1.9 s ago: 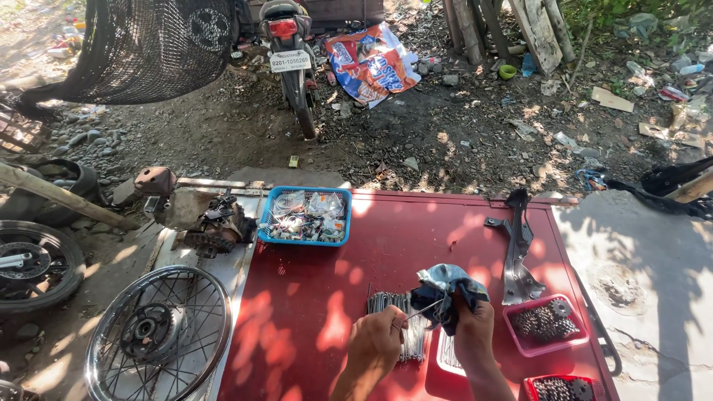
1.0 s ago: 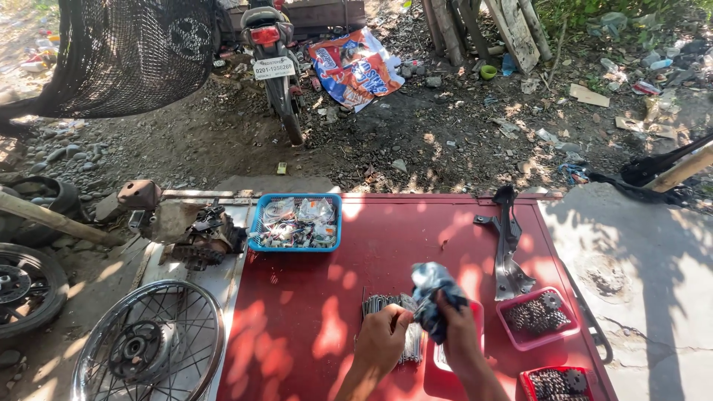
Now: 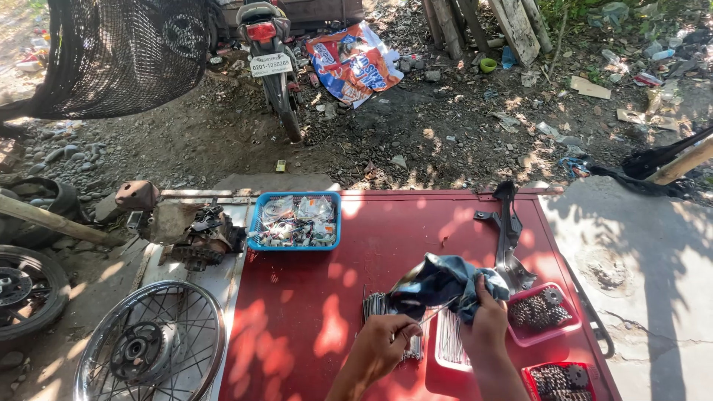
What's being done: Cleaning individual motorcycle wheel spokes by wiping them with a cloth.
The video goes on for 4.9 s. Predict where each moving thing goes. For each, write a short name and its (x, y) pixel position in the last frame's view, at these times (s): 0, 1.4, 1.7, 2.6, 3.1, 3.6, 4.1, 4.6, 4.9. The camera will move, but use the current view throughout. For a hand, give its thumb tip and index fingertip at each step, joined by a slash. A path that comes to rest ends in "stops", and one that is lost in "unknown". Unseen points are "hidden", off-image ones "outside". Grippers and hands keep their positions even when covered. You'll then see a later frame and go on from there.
blue cloth rag: (448, 283) (406, 351) (416, 320) (415, 353) (421, 319) (426, 303) (443, 304) (427, 320) (422, 334)
metal wheel spoke: (430, 316) hidden (386, 317) (388, 315) (380, 299) (413, 314) (417, 324) (414, 311) hidden
left hand: (414, 329)/(417, 337) (395, 309)/(383, 323) (374, 296)/(367, 319) (389, 305)/(382, 310) (384, 299)/(379, 298) (398, 307)/(403, 333) (401, 323)/(395, 341) (405, 318)/(409, 326) (396, 318)/(391, 343)
right hand: (475, 284)/(466, 278) (411, 347)/(405, 350) (411, 333)/(406, 333) (421, 318)/(414, 320) (434, 300)/(414, 315) (437, 291)/(424, 302) (427, 308)/(431, 317) (440, 292)/(432, 302) (424, 314)/(418, 326)

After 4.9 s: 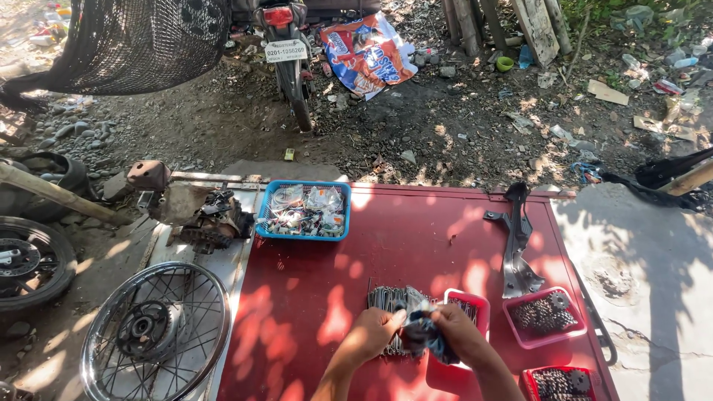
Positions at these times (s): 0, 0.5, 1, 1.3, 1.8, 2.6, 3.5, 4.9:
blue cloth rag: (426, 332) (420, 320) (430, 318) (438, 318) (433, 314) (438, 275) (442, 275) (438, 297)
metal wheel spoke: hidden hidden hidden hidden (420, 308) (428, 289) (421, 266) (416, 288)
left hand: (401, 315)/(395, 340) (399, 332)/(398, 328) (406, 327)/(413, 318) (405, 322)/(414, 314) (409, 315)/(408, 319) (419, 296)/(424, 293) (413, 275)/(412, 274) (410, 292)/(408, 288)
right hand: (429, 313)/(421, 324) (425, 319)/(432, 325) (437, 305)/(444, 315) (441, 303)/(443, 312) (444, 292)/(437, 300) (446, 262)/(441, 266) (455, 252)/(440, 260) (435, 279)/(440, 294)

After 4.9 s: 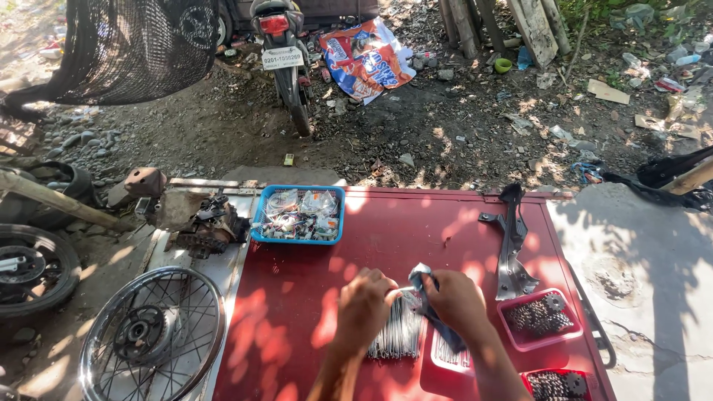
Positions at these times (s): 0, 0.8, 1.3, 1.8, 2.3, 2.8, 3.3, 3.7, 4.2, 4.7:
blue cloth rag: (427, 299) (425, 289) (405, 297) (409, 302) (415, 320) (416, 328) (453, 333) (464, 362) (450, 398) (441, 395)
metal wheel spoke: (403, 290) (390, 264) (385, 279) (391, 287) (390, 285) (389, 282) (395, 258) (448, 333) hidden hidden
left hand: (397, 293)/(395, 289) (387, 279)/(390, 276) (390, 279)/(384, 262) (385, 283)/(384, 282) (371, 274)/(373, 277) (364, 258)/(364, 252) (409, 279)/(411, 272) (452, 333)/(448, 329) (443, 387)/(442, 384) (426, 380)/(424, 381)
right hand: (424, 281)/(429, 296) (441, 270)/(432, 266) (410, 285)/(404, 282) (406, 304)/(409, 303) (417, 304)/(423, 293) (417, 307)/(420, 324) (453, 311)/(453, 335) (453, 345)/(451, 342) (444, 393)/(446, 396) (429, 369)/(429, 372)

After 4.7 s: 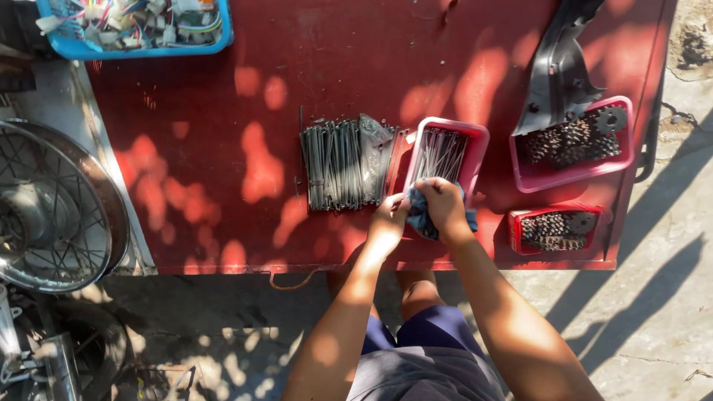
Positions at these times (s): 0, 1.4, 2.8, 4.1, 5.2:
blue cloth rag: (428, 215) (367, 235) (431, 180) outside (512, 178)
metal wheel spoke: hidden hidden (341, 106) (604, 274) (676, 286)
left hand: (411, 202)/(409, 197) (356, 215)/(359, 206) (370, 179)/(377, 174) (406, 342)/(430, 340) (392, 328)/(405, 360)
right hand: (417, 187)/(417, 187) (354, 221)/(361, 206) (468, 135)/(463, 153) outside/(464, 389) (544, 198)/(533, 156)

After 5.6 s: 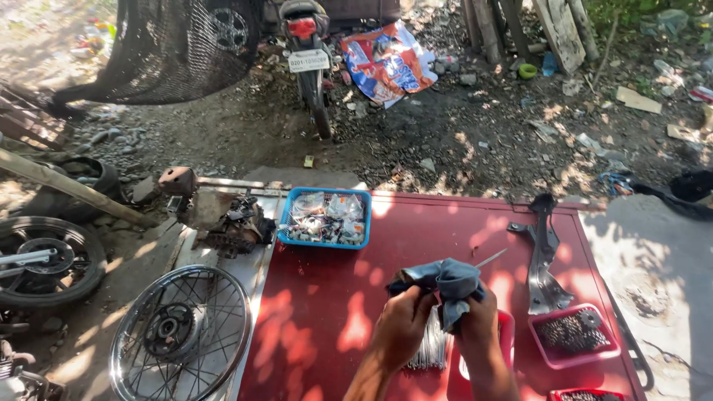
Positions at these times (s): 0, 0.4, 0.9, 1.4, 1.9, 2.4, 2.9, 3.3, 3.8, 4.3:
blue cloth rag: (446, 285) (480, 265) (450, 275) (449, 272) (444, 274) (455, 273) (463, 268) (447, 270) (478, 256) (457, 264)
metal wheel spoke: (466, 274) (444, 284) hidden hidden hidden (438, 290) (444, 284) (439, 282) (433, 279) (440, 287)
left hand: (426, 293)/(428, 303) (421, 296)/(424, 292) (434, 295)/(441, 289) (434, 293)/(437, 290) (433, 294)/(428, 296) (433, 300)/(430, 296) (436, 293)/(432, 292) (421, 293)/(431, 290) (418, 288)/(422, 304) (424, 299)/(428, 309)
right hand: (461, 284)/(454, 274) (465, 280)/(461, 260) (458, 279)/(440, 268) (463, 268)/(454, 267) (454, 271)/(443, 269) (462, 275)/(451, 271) (462, 274)/(460, 263) (463, 270)/(452, 263) (454, 272)/(449, 260) (463, 280)/(452, 262)

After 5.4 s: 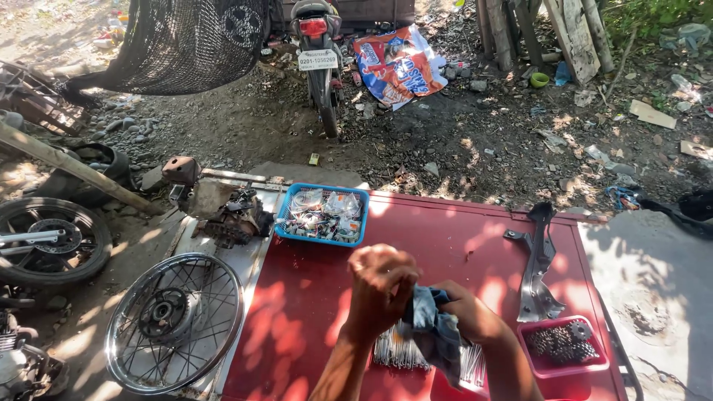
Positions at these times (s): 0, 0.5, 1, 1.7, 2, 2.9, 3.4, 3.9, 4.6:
blue cloth rag: (432, 323) (435, 312) (439, 276) (448, 283) (427, 302) (452, 278) (429, 279) (462, 273) (465, 266)
metal wheel spoke: hidden (396, 285) (417, 302) (432, 301) (384, 249) (433, 280) (435, 282) (438, 284) (445, 286)
left hand: (413, 273)/(407, 280) (391, 267)/(374, 295) (413, 302)/(420, 284) (425, 309)/(431, 308) (399, 273)/(415, 268) (424, 296)/(427, 301) (428, 294)/(435, 303) (428, 286)/(428, 310) (429, 293)/(430, 313)
right hand: (437, 307)/(432, 317) (439, 301)/(429, 302) (436, 276)/(433, 271) (442, 288)/(439, 282) (428, 303)/(432, 306) (449, 281)/(449, 256) (440, 291)/(443, 268) (450, 285)/(450, 250) (458, 279)/(452, 244)

